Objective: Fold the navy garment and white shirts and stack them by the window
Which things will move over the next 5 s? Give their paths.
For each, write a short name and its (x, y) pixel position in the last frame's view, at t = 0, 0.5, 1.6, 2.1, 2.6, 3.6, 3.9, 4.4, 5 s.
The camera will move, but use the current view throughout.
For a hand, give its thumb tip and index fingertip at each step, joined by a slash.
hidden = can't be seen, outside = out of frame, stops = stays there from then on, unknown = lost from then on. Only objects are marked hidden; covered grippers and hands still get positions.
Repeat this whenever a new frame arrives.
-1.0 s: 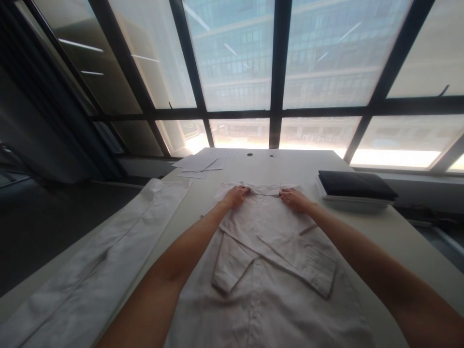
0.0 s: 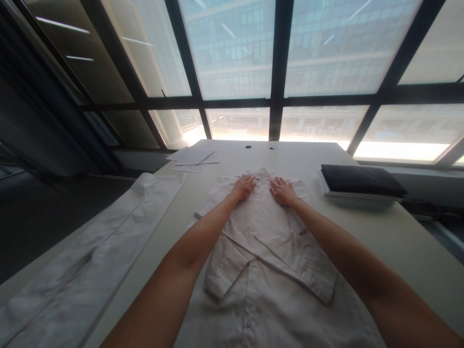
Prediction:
white long-sleeved shirt: (257, 244) (253, 251) (244, 261) (249, 257) (253, 253) (253, 264) stops
left hand: (255, 183)/(256, 177) (278, 268)/(288, 242) (156, 204)/(159, 193) (232, 220)/(234, 209) (233, 221)/(234, 209) (247, 257)/(254, 235) (232, 317)/(249, 284) (251, 226)/(253, 212) (248, 225)/(254, 213)
right hand: (271, 188)/(270, 180) (284, 207)/(279, 205) (227, 281)/(226, 277) unknown

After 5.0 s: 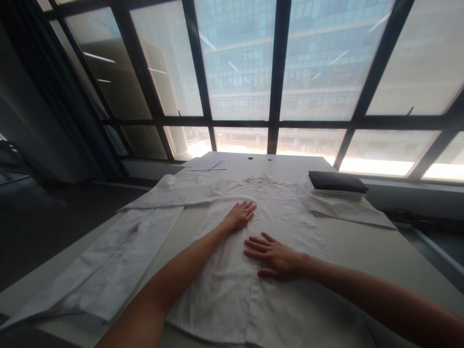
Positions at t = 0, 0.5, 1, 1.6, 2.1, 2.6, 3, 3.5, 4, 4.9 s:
left hand: (253, 213)/(257, 206) (254, 214)/(257, 206) (260, 209)/(258, 200) (229, 199)/(229, 194) (242, 238)/(241, 223) (248, 262)/(249, 237) (250, 272)/(256, 243) (254, 208)/(253, 199) (254, 212)/(253, 203) (254, 193)/(251, 187)
right hand: (259, 277)/(243, 253) (266, 234)/(260, 218) (276, 213)/(277, 204) stops

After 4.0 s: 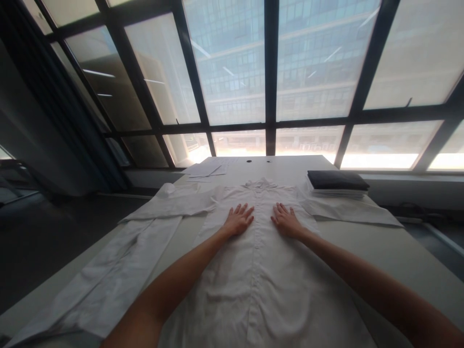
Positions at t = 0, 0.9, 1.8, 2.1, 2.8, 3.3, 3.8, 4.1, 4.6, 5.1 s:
left hand: (253, 217)/(253, 208) (254, 197)/(251, 191) (255, 195)/(252, 190) (252, 194)/(247, 189) (253, 194)/(250, 189) (259, 197)/(257, 191) (259, 197)/(257, 190) (259, 197)/(257, 190) (259, 196)/(257, 190) (255, 196)/(257, 194)
right hand: (272, 218)/(273, 208) (280, 201)/(283, 194) (274, 198)/(277, 192) (282, 193)/(288, 188) (282, 193)/(287, 188) (261, 197)/(263, 191) (275, 193)/(278, 188) (283, 198)/(279, 193) (378, 205)/(383, 200) (386, 216)/(393, 220)

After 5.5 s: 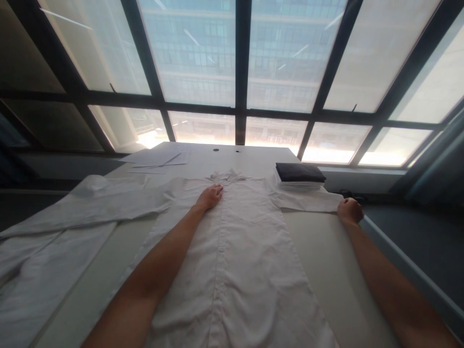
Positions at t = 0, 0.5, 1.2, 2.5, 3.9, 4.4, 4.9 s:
white long-sleeved shirt: (223, 240) (223, 240) (224, 242) (222, 244) (220, 250) stops
left hand: (221, 193)/(224, 188) (222, 193)/(224, 188) (222, 193)/(225, 189) (251, 206)/(251, 205) (170, 244)/(175, 237) (157, 254)/(164, 241) (155, 267)/(163, 240)
right hand: (345, 202)/(342, 203) (296, 192)/(294, 195) (297, 201)/(297, 205) (280, 204)/(274, 202) (278, 210)/(273, 200) (278, 208)/(274, 201) (279, 209)/(274, 204)

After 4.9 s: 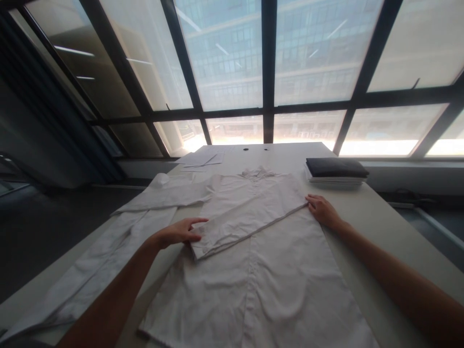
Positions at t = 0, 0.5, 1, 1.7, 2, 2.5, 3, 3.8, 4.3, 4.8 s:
white long-sleeved shirt: (252, 236) (253, 238) (251, 237) (252, 226) (253, 224) (252, 222) (252, 227) stops
left hand: (204, 239)/(208, 222) (200, 240)/(202, 225) (252, 202)/(254, 190) (300, 186)/(296, 179) (292, 178)/(291, 173) (300, 184)/(296, 178) (299, 183)/(297, 177) (304, 192)/(298, 182) (297, 180)/(293, 175) (289, 199)/(288, 189)
right hand: (309, 204)/(304, 198) (309, 204)/(304, 199) (309, 202)/(310, 205) (310, 204)/(310, 208) (310, 204)/(311, 208) (312, 202)/(311, 206) (301, 205)/(298, 202) stops

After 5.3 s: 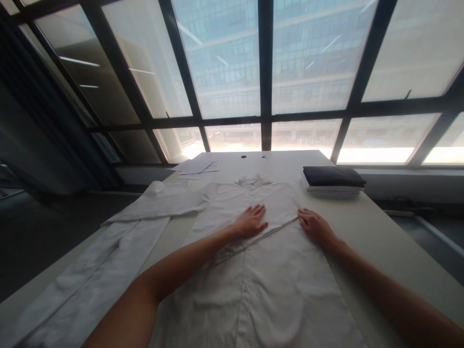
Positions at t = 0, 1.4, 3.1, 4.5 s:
left hand: (268, 224)/(267, 209) (267, 242)/(273, 227) (141, 196)/(136, 190) (258, 267)/(266, 260)
right hand: (301, 219)/(294, 214) (287, 199)/(290, 192) (289, 201)/(291, 194) (259, 220)/(254, 213)

